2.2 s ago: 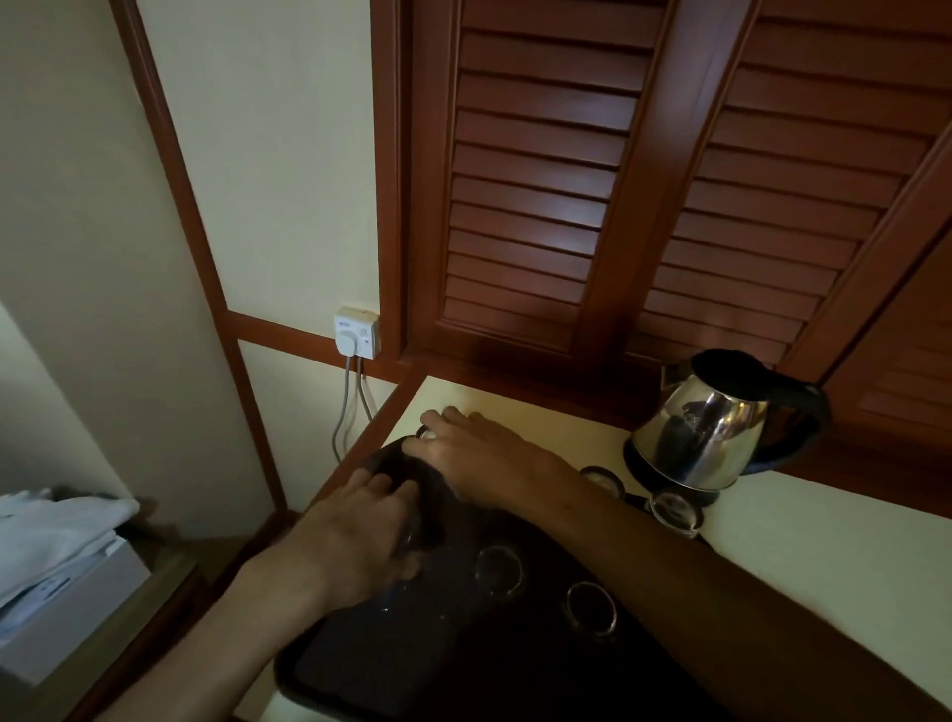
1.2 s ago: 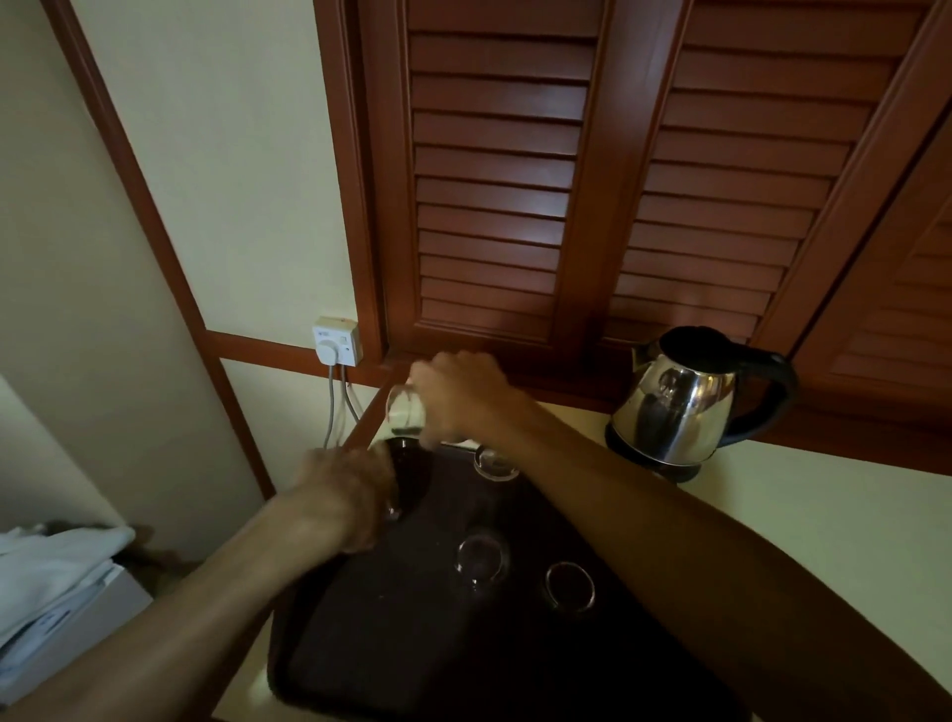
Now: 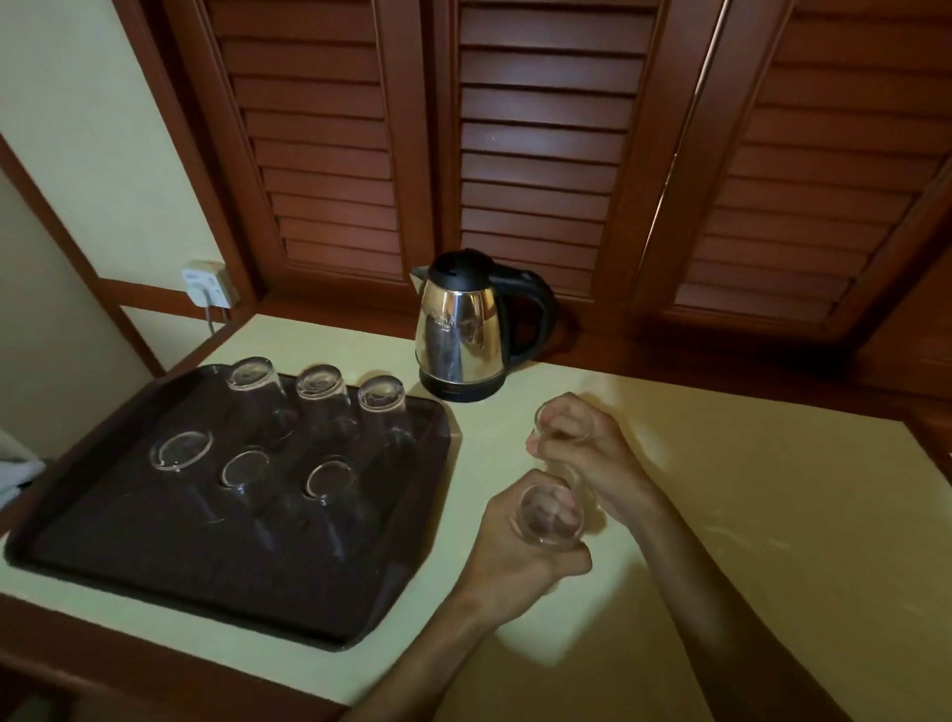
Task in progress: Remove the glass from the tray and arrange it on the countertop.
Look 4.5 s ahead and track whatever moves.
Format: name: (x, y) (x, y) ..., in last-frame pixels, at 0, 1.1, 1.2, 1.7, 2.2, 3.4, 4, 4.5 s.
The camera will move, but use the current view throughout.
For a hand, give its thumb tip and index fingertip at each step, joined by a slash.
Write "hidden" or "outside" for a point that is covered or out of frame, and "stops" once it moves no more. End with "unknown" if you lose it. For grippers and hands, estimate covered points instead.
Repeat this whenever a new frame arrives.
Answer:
clear drinking glass: (547, 529) (548, 552) stops
clear drinking glass: (201, 473) (201, 473) (201, 473) (201, 473) (201, 473) (160, 461) (107, 387) (247, 404)
clear drinking glass: (263, 396) (263, 396) (263, 396) (263, 396) (263, 396) (274, 376) (235, 328) (385, 353)
left hand: (583, 557)/(571, 516) (576, 576)/(564, 536) (575, 575)/(563, 536) (597, 589)/(560, 483) (302, 393)/(303, 383) (176, 461)/(193, 443) (146, 371)/(150, 353) (305, 379)/(294, 342)
right hand: (526, 451)/(538, 428) (525, 472)/(536, 448) (527, 471)/(536, 447) (544, 439)/(569, 367) (333, 368)/(353, 304) (229, 408)/(232, 389) (165, 322)/(206, 299) (331, 286)/(367, 286)

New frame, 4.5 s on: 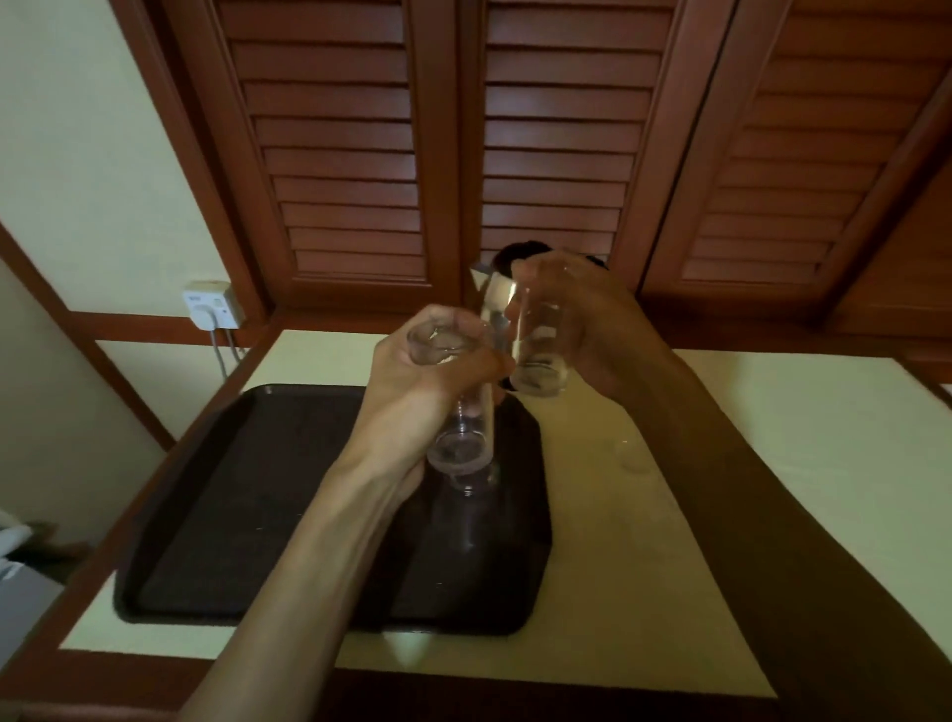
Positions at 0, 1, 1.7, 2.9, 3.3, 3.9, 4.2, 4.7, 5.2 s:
clear drinking glass: (454, 399) (836, 510) (800, 513) stops
clear drinking glass: (540, 339) (809, 411) (756, 424) stops
clear drinking glass: (396, 498) (396, 498) (396, 498) (396, 498) (396, 498) (356, 490) (338, 487) (309, 481) (293, 446)
clear drinking glass: (418, 404) (418, 404) (418, 404) (418, 404) (418, 404) (418, 404) (418, 404) (410, 393) (385, 386)
left hand: (508, 368)/(490, 334) (872, 530)/(855, 483) (830, 522)/(812, 492) (931, 468)/(855, 404) (832, 397)/(782, 350) (438, 437)/(429, 448) (401, 456)/(378, 442) (351, 491)/(354, 462) (326, 489)/(333, 438)
right hand: (508, 278)/(516, 278) (789, 408)/(779, 391) (733, 426)/(738, 407) (814, 347)/(795, 305) (712, 295)/(698, 262) (428, 408)/(400, 371) (406, 410)/(375, 383) (388, 425)/(381, 407) (383, 392)/(361, 363)

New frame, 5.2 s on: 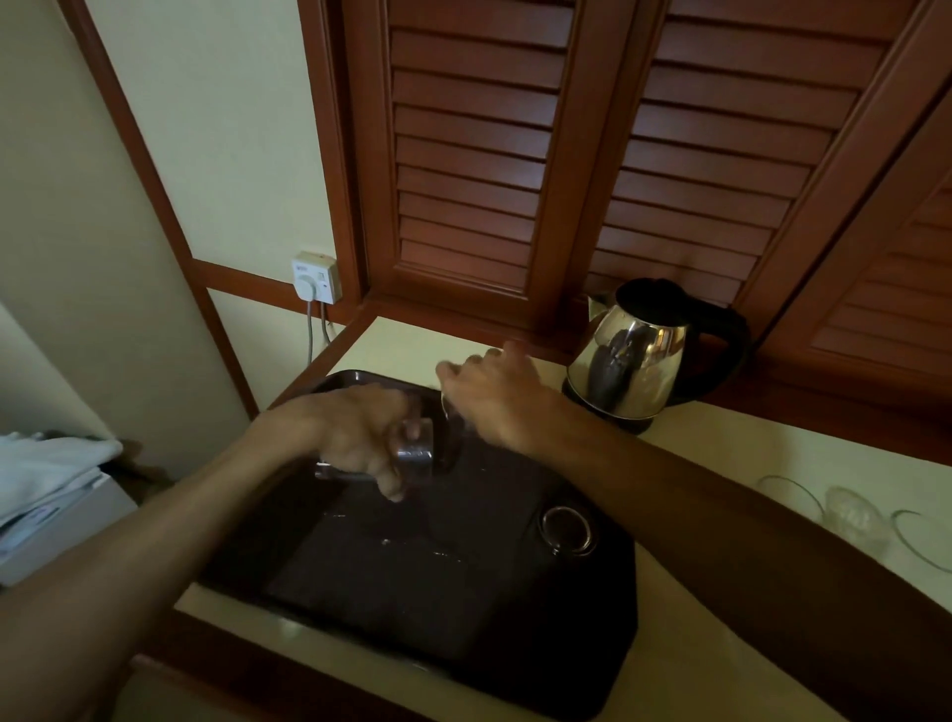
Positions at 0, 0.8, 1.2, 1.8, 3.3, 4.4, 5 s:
clear drinking glass: (379, 451) (599, 439) outside outside outside outside outside
clear drinking glass: (473, 402) (689, 380) outside outside outside stops
left hand: (403, 503)/(416, 448) (617, 458)/(638, 366) outside outside outside outside (830, 504)/(794, 470)
right hand: (473, 410)/(455, 374) (666, 311)/(654, 322) outside outside outside outside (772, 466)/(764, 413)

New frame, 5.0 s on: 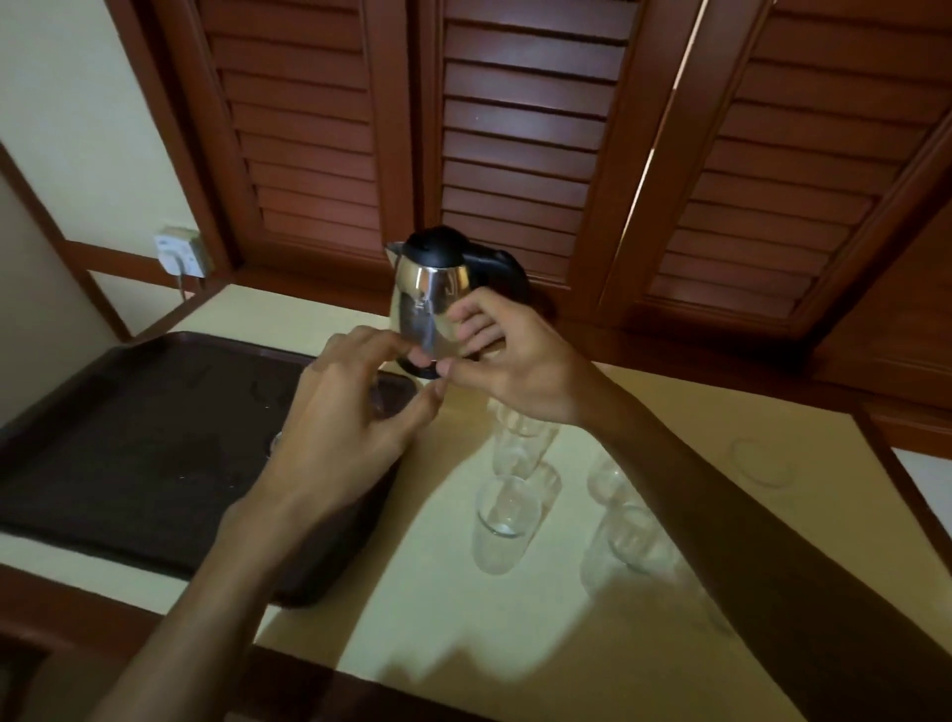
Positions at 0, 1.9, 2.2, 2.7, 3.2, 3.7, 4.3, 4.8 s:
clear drinking glass: hidden (252, 423) (215, 384) (251, 361) (519, 409) outside outside (919, 619)
clear drinking glass: hidden (333, 388) (348, 361) (359, 350) (613, 406) outside outside outside
left hand: (443, 388)/(431, 365) (242, 454)/(244, 412) (244, 420)/(248, 371) (311, 335)/(319, 328) (577, 412)/(569, 357) outside outside outside/(924, 596)
right hand: (434, 367)/(445, 325) (352, 398)/(365, 384) (332, 390)/(346, 335) (335, 336)/(351, 322) (574, 349)/(575, 340) outside outside (948, 505)/(909, 484)

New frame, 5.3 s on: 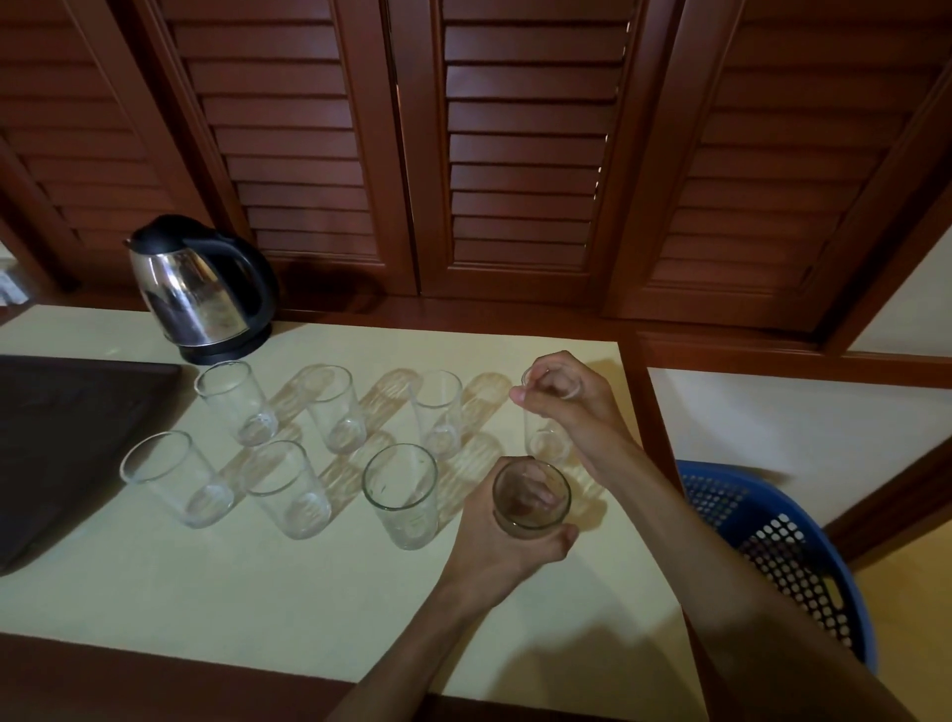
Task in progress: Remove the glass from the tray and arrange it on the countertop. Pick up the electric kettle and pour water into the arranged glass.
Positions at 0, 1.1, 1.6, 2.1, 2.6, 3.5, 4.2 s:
left hand: (571, 529)/(547, 488) (580, 540)/(543, 485) (570, 547)/(543, 504) (580, 554)/(526, 468) (501, 531)/(447, 411) (56, 239)/(86, 256) (118, 222)/(150, 250)
right hand: (513, 399)/(531, 389) (503, 436)/(522, 406) (509, 444)/(525, 413) (507, 445)/(537, 381) (561, 352)/(583, 308) (183, 190)/(225, 235) (258, 220)/(256, 245)

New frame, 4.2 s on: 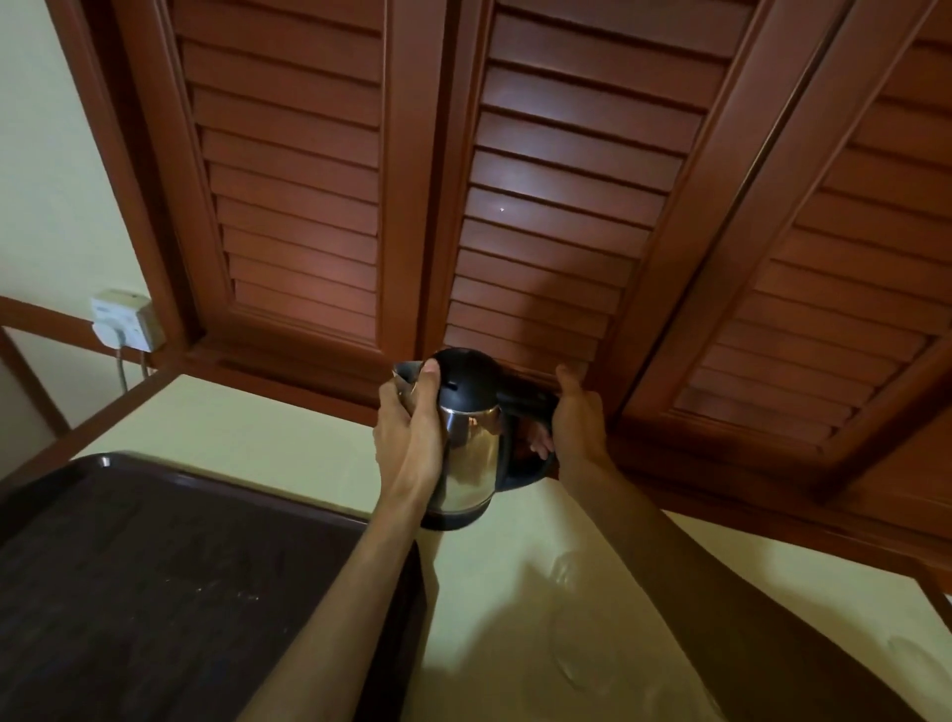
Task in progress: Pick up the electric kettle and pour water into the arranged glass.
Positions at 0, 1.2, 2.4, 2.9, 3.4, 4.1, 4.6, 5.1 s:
steel electric kettle with black handle: (457, 436) (749, 636) outside hidden hidden hidden hidden hidden
left hand: (424, 358)/(428, 385) (602, 658)/(662, 608) outside outside outside outside outside outside
right hand: (561, 368)/(548, 398) outside unknown

